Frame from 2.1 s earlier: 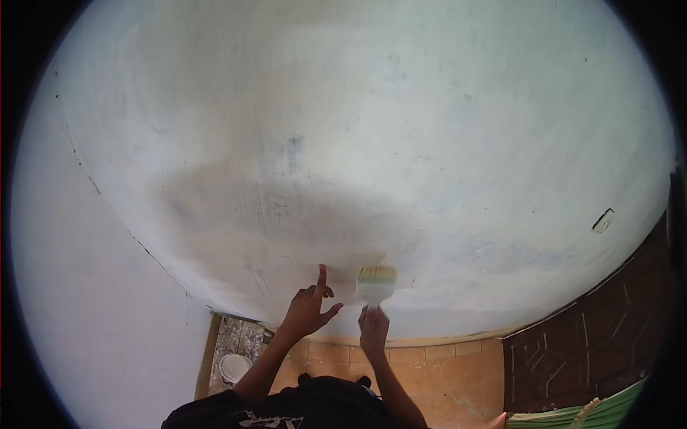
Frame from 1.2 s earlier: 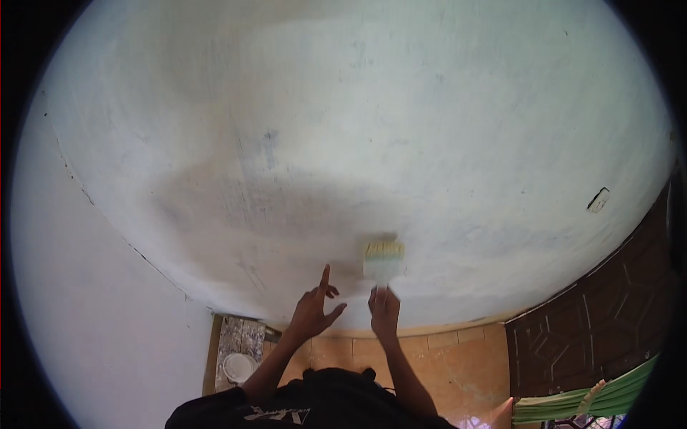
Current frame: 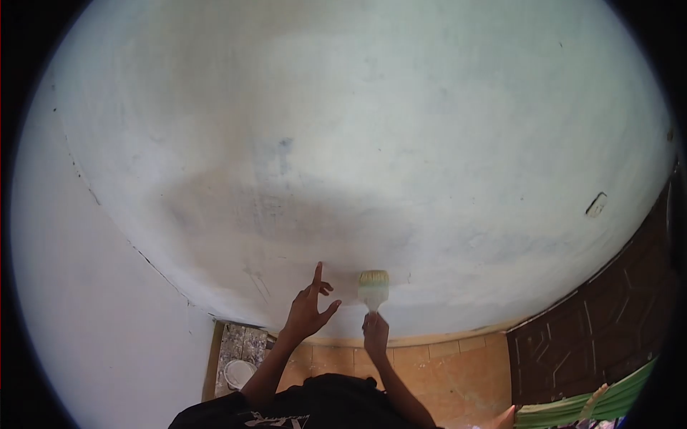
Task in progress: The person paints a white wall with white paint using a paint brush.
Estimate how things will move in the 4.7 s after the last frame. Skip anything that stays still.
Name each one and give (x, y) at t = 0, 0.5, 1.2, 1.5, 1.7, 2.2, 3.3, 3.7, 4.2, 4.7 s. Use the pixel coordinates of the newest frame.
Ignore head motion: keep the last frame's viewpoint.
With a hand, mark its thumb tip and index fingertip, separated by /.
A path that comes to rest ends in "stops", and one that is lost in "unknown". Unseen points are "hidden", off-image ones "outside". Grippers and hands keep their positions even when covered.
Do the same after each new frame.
wide white paint brush: (374, 292) (350, 293) (343, 253) (337, 287) (346, 253) (346, 254) (340, 292) (310, 245) (281, 232) (281, 247)
left hand: (338, 303)/(318, 264) (314, 302)/(290, 263) (308, 299)/(287, 261) (298, 299)/(276, 262) (301, 298)/(278, 262) (304, 298)/(279, 261) (301, 299)/(278, 266) (279, 300)/(254, 264) (261, 295)/(241, 259) (258, 295)/(243, 260)
right hand: (372, 313)/(365, 324) (349, 309)/(343, 322) (340, 279)/(333, 293) (337, 305)/(331, 319) (342, 276)/(336, 292) (341, 274)/(335, 291) (343, 313)/(338, 326) (306, 269)/(303, 285) (277, 256)/(275, 274) (274, 269)/(271, 286)

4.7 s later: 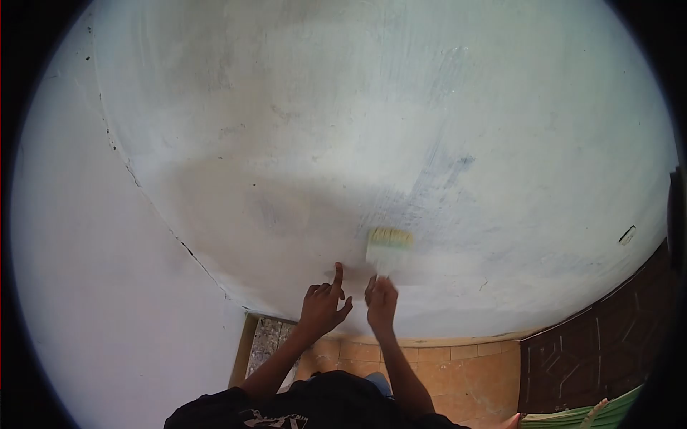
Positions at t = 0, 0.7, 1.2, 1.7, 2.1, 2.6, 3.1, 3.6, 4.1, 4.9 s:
wide white paint brush: (388, 253) (395, 266) (402, 264) (418, 258) (397, 281) (401, 281) (410, 280) (402, 287) (366, 312) (307, 382)
left hand: (348, 301)/(337, 264) (350, 304)/(336, 265) (343, 311)/(328, 270) (348, 316)/(333, 275) (356, 309)/(338, 267) (352, 311)/(335, 269) (353, 321)/(332, 282) (356, 338)/(332, 305) (350, 378)/(322, 357) (309, 411)/(287, 399)
right hand: (382, 277)/(370, 293) (394, 291)/(381, 307) (400, 290)/(388, 307) (413, 288)/(397, 300) (395, 304)/(383, 319) (402, 303)/(389, 319) (406, 301)/(396, 316) (398, 311)/(387, 324) (372, 333)/(366, 346) (318, 391)/(323, 401)

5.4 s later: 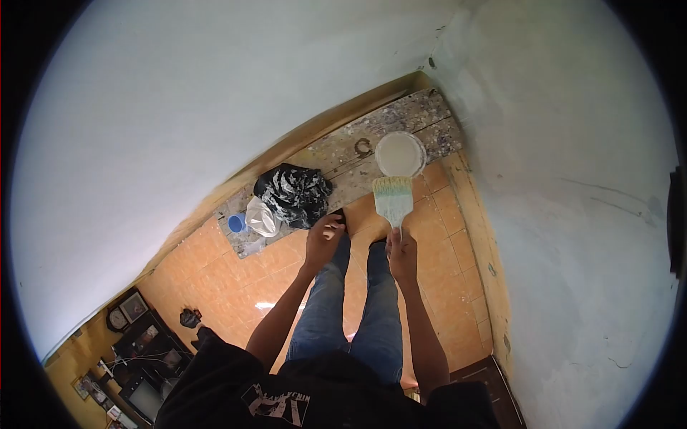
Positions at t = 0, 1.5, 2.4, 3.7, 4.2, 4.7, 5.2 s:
wide white paint brush: (394, 205) (344, 162) (335, 169) (336, 158) (339, 167) (330, 168) (339, 166)
paint-stained black cloth: (293, 194) (316, 180) (326, 181) (341, 173) (332, 176) (327, 184) (332, 176)
left hand: (343, 229)/(336, 217) (337, 203)/(335, 197) (325, 197)/(318, 191) (340, 181)/(338, 181) (321, 168)/(316, 166) (302, 186)/(304, 191) (336, 184)/(333, 183)
right hand: (397, 227)/(390, 242) (347, 177)/(349, 188) (337, 183)/(341, 188) (344, 200)/(344, 195) (346, 185)/(339, 199) (347, 184)/(352, 184) (346, 194)/(352, 186)

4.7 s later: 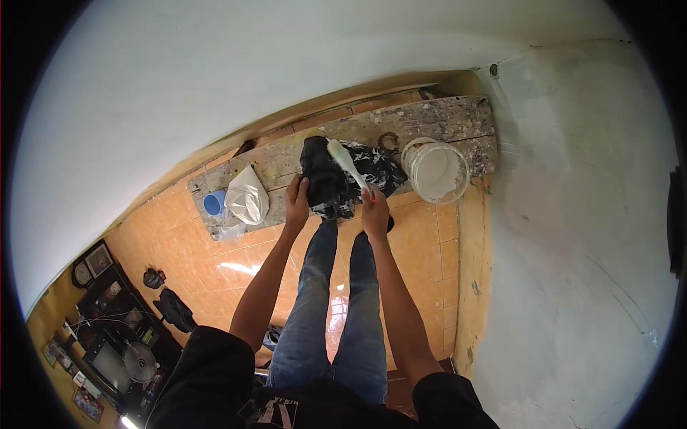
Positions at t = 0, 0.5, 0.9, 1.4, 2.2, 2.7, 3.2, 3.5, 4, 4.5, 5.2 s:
wide white paint brush: (346, 162) (355, 158) (357, 146) (377, 188) (450, 223) (394, 196) (293, 198) (251, 205) (231, 189) (232, 187) (227, 188)
paint-stained black cloth: (337, 179) (346, 173) (354, 166) (351, 171) (336, 173) stops
left hand: (307, 180)/(308, 186) (353, 189)/(349, 186) (363, 171)/(362, 167) (357, 148)/(354, 146) (402, 192)/(396, 185) (352, 213)/(351, 210) (260, 224)/(258, 222) (218, 235)/(214, 235) (209, 212)/(191, 210) (207, 206)/(191, 202) (206, 214)/(189, 209)
right hand: (365, 189)/(368, 187) (357, 195)/(364, 186) (358, 193)/(367, 181) (385, 219)/(386, 223) (451, 253)/(446, 253) (403, 232)/(399, 231) (308, 224)/(315, 224) (267, 226)/(278, 222) (245, 206)/(256, 204) (246, 204)/(256, 203) (239, 205)/(248, 204)

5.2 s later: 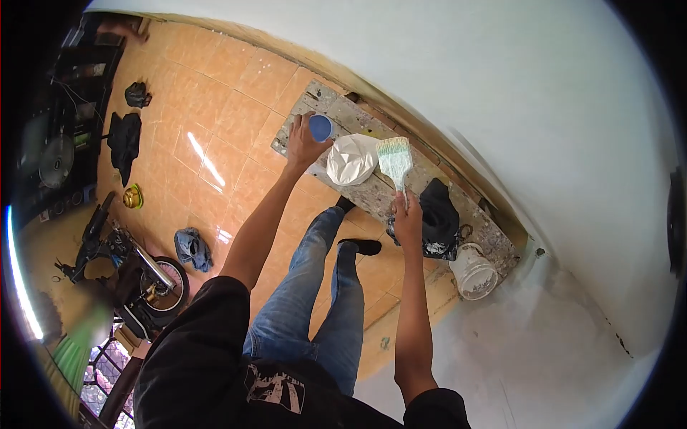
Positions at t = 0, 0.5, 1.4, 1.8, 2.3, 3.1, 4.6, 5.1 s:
wide white paint brush: (396, 164) (433, 191) (496, 305) (496, 311) stops
small blue cup: (319, 129) (377, 163) (467, 264) (478, 279) (479, 280) (482, 286) (489, 282) (491, 255)
left hand: (328, 140)/(316, 116) (386, 181)/(388, 147) (468, 285)/(488, 267) (477, 296)/(498, 283) (476, 296)/(497, 282) (476, 298)/(498, 289) (482, 295)/(500, 281) (487, 266)/(502, 251)
right hand: (399, 193)/(395, 193) (430, 221)/(418, 222) (482, 320)/(474, 314) (481, 325)/(474, 320) stops

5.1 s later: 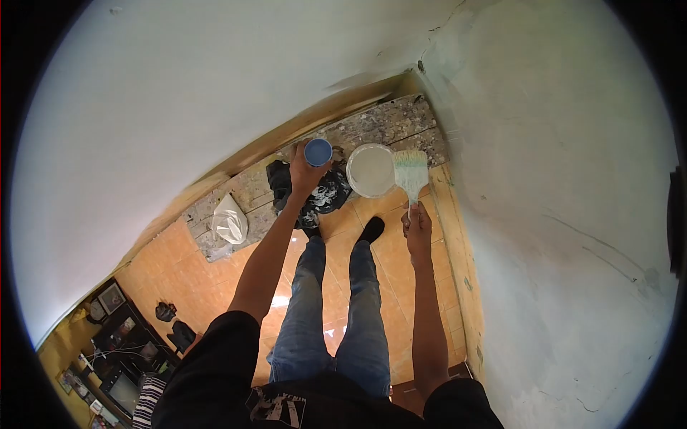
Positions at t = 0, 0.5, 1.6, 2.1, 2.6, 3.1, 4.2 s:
wide white paint brush: (411, 177) (414, 176) (379, 169) (366, 163) (366, 157) stops
left hand: (329, 161)/(312, 140) (331, 159)/(317, 136) (348, 163)/(345, 155) (350, 170)/(346, 158) (357, 160)/(353, 150) stops
right hand: (413, 205)/(404, 209) (417, 203)/(406, 208) (388, 180)/(396, 172) (369, 169)/(376, 164) (370, 161)/(374, 156) (377, 163)/(376, 156) (376, 159)/(374, 153)

